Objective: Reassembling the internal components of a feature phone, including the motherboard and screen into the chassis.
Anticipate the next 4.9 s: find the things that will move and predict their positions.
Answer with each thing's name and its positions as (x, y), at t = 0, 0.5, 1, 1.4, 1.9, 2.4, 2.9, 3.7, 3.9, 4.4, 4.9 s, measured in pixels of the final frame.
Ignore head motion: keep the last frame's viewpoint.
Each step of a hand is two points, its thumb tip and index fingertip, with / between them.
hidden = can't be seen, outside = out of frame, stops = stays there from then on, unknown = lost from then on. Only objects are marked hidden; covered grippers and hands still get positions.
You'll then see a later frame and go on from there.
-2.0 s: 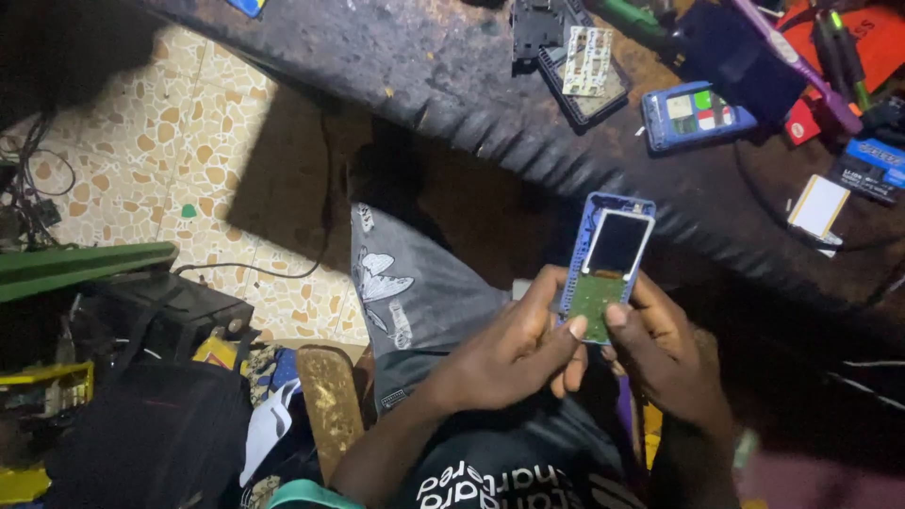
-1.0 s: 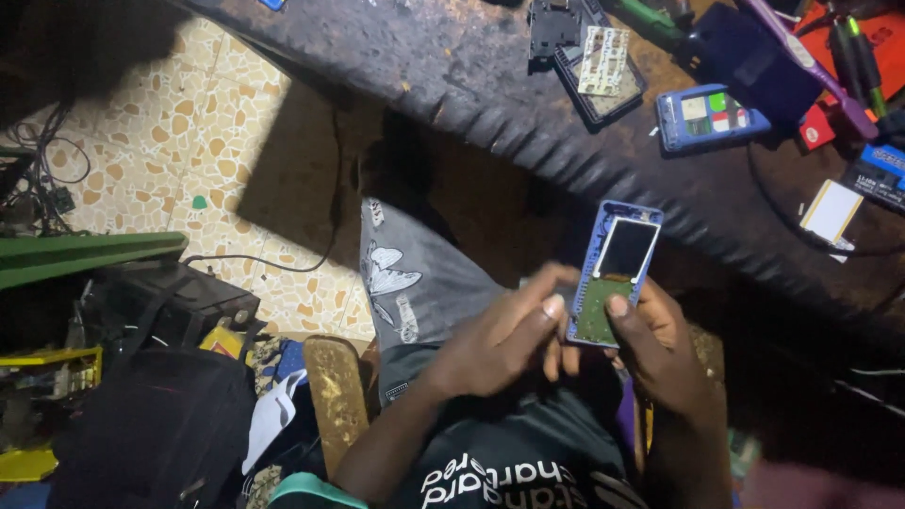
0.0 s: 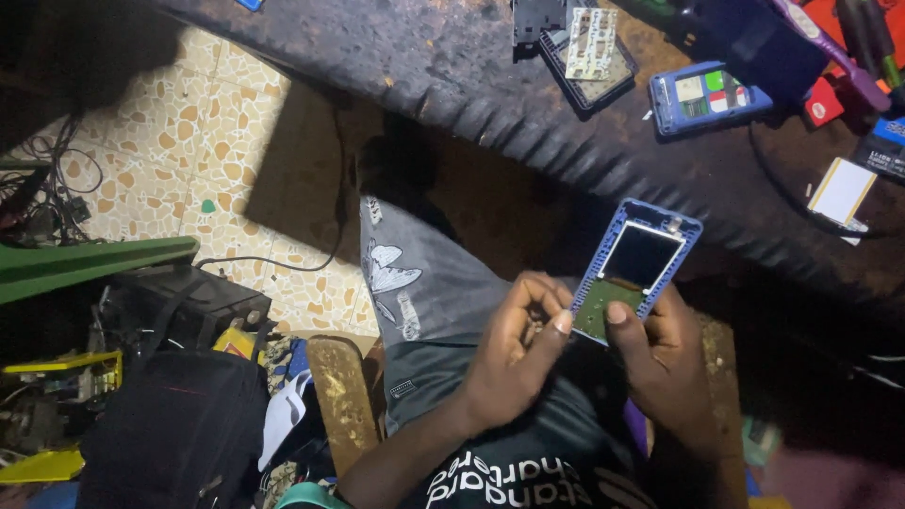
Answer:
blue feature phone chassis with screen and motherboard: (632, 271) (630, 272) (623, 278) (630, 276) (609, 279) (603, 283) (640, 285) (649, 286) (649, 284) (616, 286) (558, 276)
left hand: (568, 318)/(562, 314) (572, 329)/(558, 313) (562, 313)/(558, 318) (565, 307)/(568, 324) (551, 335)/(562, 329) (572, 347)/(563, 341) (577, 354)/(582, 340) (584, 339)/(581, 328) (579, 338)/(577, 328) (582, 336)/(594, 338) (520, 244)/(606, 265)
right hand: (614, 305)/(609, 288) (616, 304)/(608, 295) (601, 311)/(600, 300) (613, 307)/(604, 289) (598, 311)/(586, 296) (593, 307)/(579, 299) (628, 315)/(609, 299) (627, 320)/(614, 306) (629, 318)/(617, 309) (610, 325)/(586, 301) (571, 300)/(547, 317)

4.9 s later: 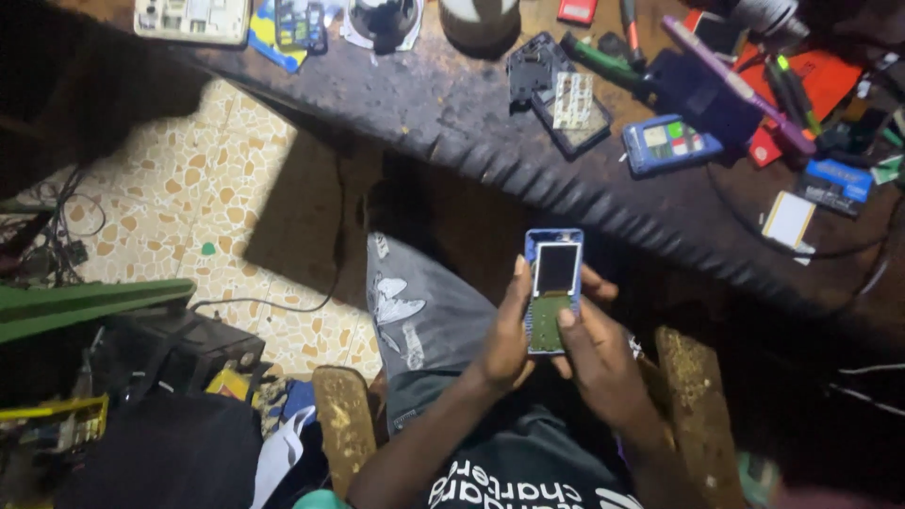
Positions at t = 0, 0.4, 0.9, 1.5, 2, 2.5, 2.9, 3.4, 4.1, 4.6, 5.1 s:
blue feature phone chassis with screen and motherboard: (553, 290) (486, 248) (473, 233) (470, 235) (431, 178) (381, 109) (382, 95) (380, 97) (384, 99) (389, 103) (392, 104)
clear plastic bottle with blue cap: hidden outside outside outside outside outside (427, 37) (391, 55) (482, 19) outside outside
left hand: (519, 262)/(594, 279) (449, 227)/(519, 226) (434, 208)/(505, 203) (429, 219)/(497, 209) (384, 161)/(456, 140) (332, 92)/(402, 69) (334, 81)/(396, 50) (331, 84)/(389, 52) (337, 85)/(396, 56) (340, 93)/(402, 64) (343, 94)/(412, 72)
right hand: (565, 311)/(545, 330) (601, 274)/(632, 242) (518, 345)/(513, 297) (554, 269)/(560, 235) outside outside (526, 38)/outside (476, 27)/(442, 12) (544, 68)/outside outside outside

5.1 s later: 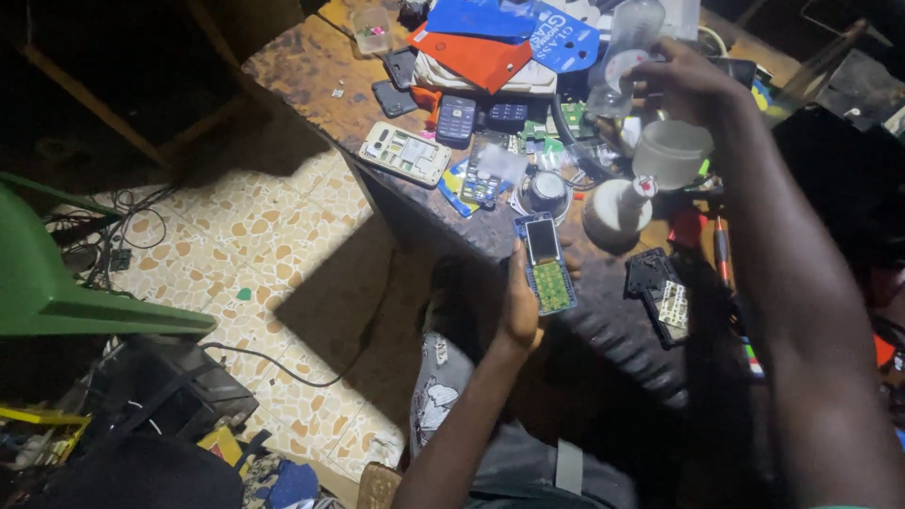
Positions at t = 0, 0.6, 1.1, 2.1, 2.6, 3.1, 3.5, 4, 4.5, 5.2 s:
blue feature phone chassis with screen and motherboard: (546, 263) (533, 283) (585, 328) (633, 332) (644, 334) (638, 340) (648, 342) (652, 349) (645, 356) (656, 343)
clear plastic bottle with blue cap: (626, 57) (641, 98) stops
pink and white toothbrush: (770, 297) (770, 297) (770, 297) (748, 396) (738, 438) (749, 434) (754, 427) (780, 450) (774, 473) (772, 439)
left hand: (512, 245)/(567, 246) (505, 263)/(547, 255) (556, 308)/(605, 310) (605, 306)/(660, 309) (618, 307)/(677, 321) (628, 307)/(655, 303) (630, 314)/(677, 319) (634, 320)/(689, 334) (622, 320)/(681, 339) (639, 328)/(689, 340)
right hand: (628, 79)/(625, 54) (661, 118)/(670, 88) (596, 416)/(604, 370) outside/(902, 461) (694, 451)/(695, 397) (661, 399)/(671, 392) (673, 395)/(684, 398) (688, 418)/(701, 422) (675, 462)/(686, 430) (696, 415)/(698, 408)

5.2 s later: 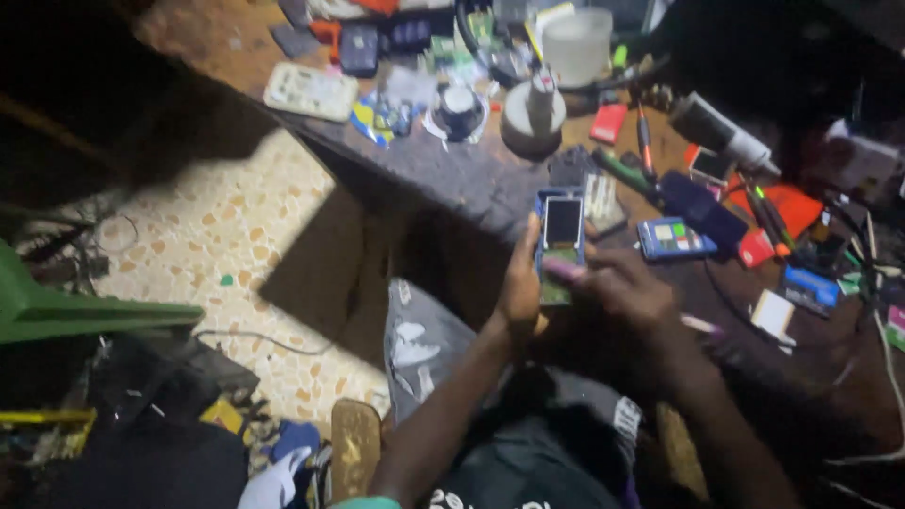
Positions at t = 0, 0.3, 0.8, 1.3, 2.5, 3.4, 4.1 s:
pink and white toothbrush: (632, 300) (632, 330) (658, 315) (809, 216) (833, 249) stops
left hand: (543, 233)/(593, 237) (532, 226)/(583, 232) (529, 225)/(581, 231) (522, 213)/(578, 221) (539, 197)/(589, 203) (541, 204)/(576, 196) (541, 212)/(586, 220)
right hand: (589, 301)/(587, 293) (582, 334)/(581, 312) (603, 326)/(597, 296) (798, 215)/(811, 197) (574, 243)/(575, 224) (553, 201)/(558, 187) (571, 206)/(558, 179)

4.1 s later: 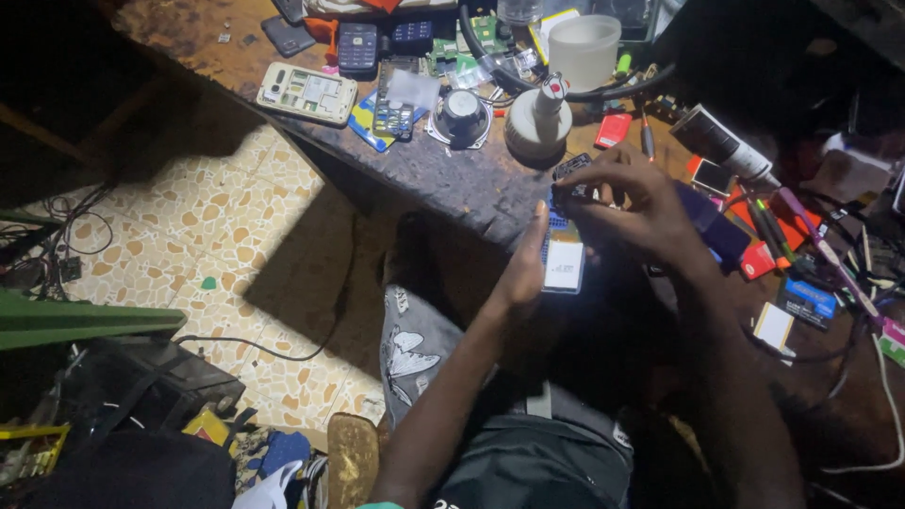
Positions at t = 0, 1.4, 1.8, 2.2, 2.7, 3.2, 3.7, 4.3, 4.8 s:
blue feature phone chassis with screen and motherboard: (566, 239) (583, 247) (584, 249) (590, 249) (591, 248) (586, 250) stops
left hand: (546, 215)/(590, 222) (560, 215)/(606, 257) (565, 218)/(609, 259) (569, 218)/(614, 268) (575, 216)/(614, 274) (570, 224)/(612, 252) (569, 230)/(608, 255) (570, 217)/(614, 264) (576, 221)/(609, 238)
right hand: (576, 208)/(564, 181) (605, 211)/(608, 194) (608, 214)/(610, 203) (629, 194)/(614, 194) (615, 204)/(608, 215) (608, 216)/(613, 218) (608, 213)/(610, 218) (607, 199)/(603, 206) (603, 211)/(599, 204)

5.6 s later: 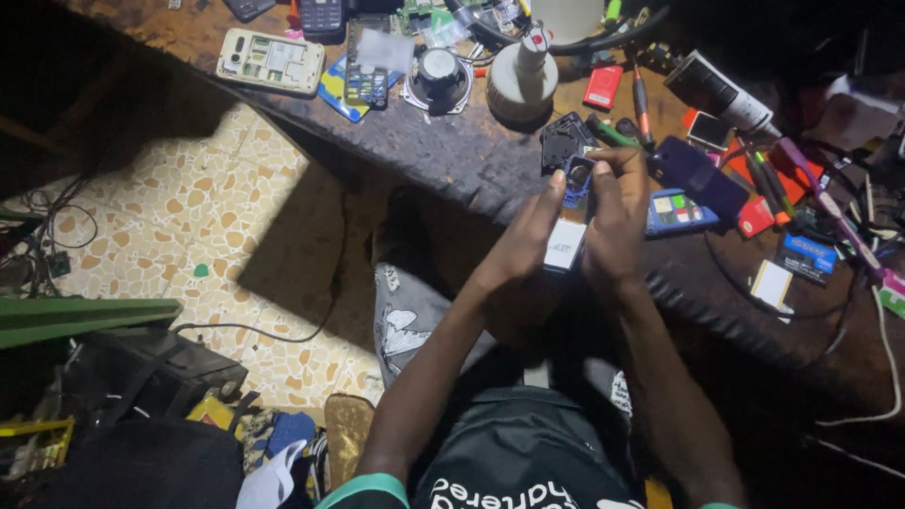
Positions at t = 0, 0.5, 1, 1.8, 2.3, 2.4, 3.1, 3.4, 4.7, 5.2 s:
left hand: (557, 176)/(606, 196) (559, 184)/(602, 195) (552, 185)/(595, 193) (573, 176)/(611, 205) (567, 175)/(612, 198) (568, 179)/(610, 198) (558, 184)/(601, 208) (572, 178)/(609, 208) (570, 174)/(600, 232) (570, 174)/(597, 233)
right hand: (597, 166)/(585, 162) (599, 168)/(585, 163) (603, 170)/(593, 166) (604, 171)/(613, 176) (605, 166)/(615, 173) (613, 167)/(617, 174) (605, 168)/(610, 170) (604, 169)/(611, 174) (618, 172)/(617, 164) (617, 176)/(620, 166)

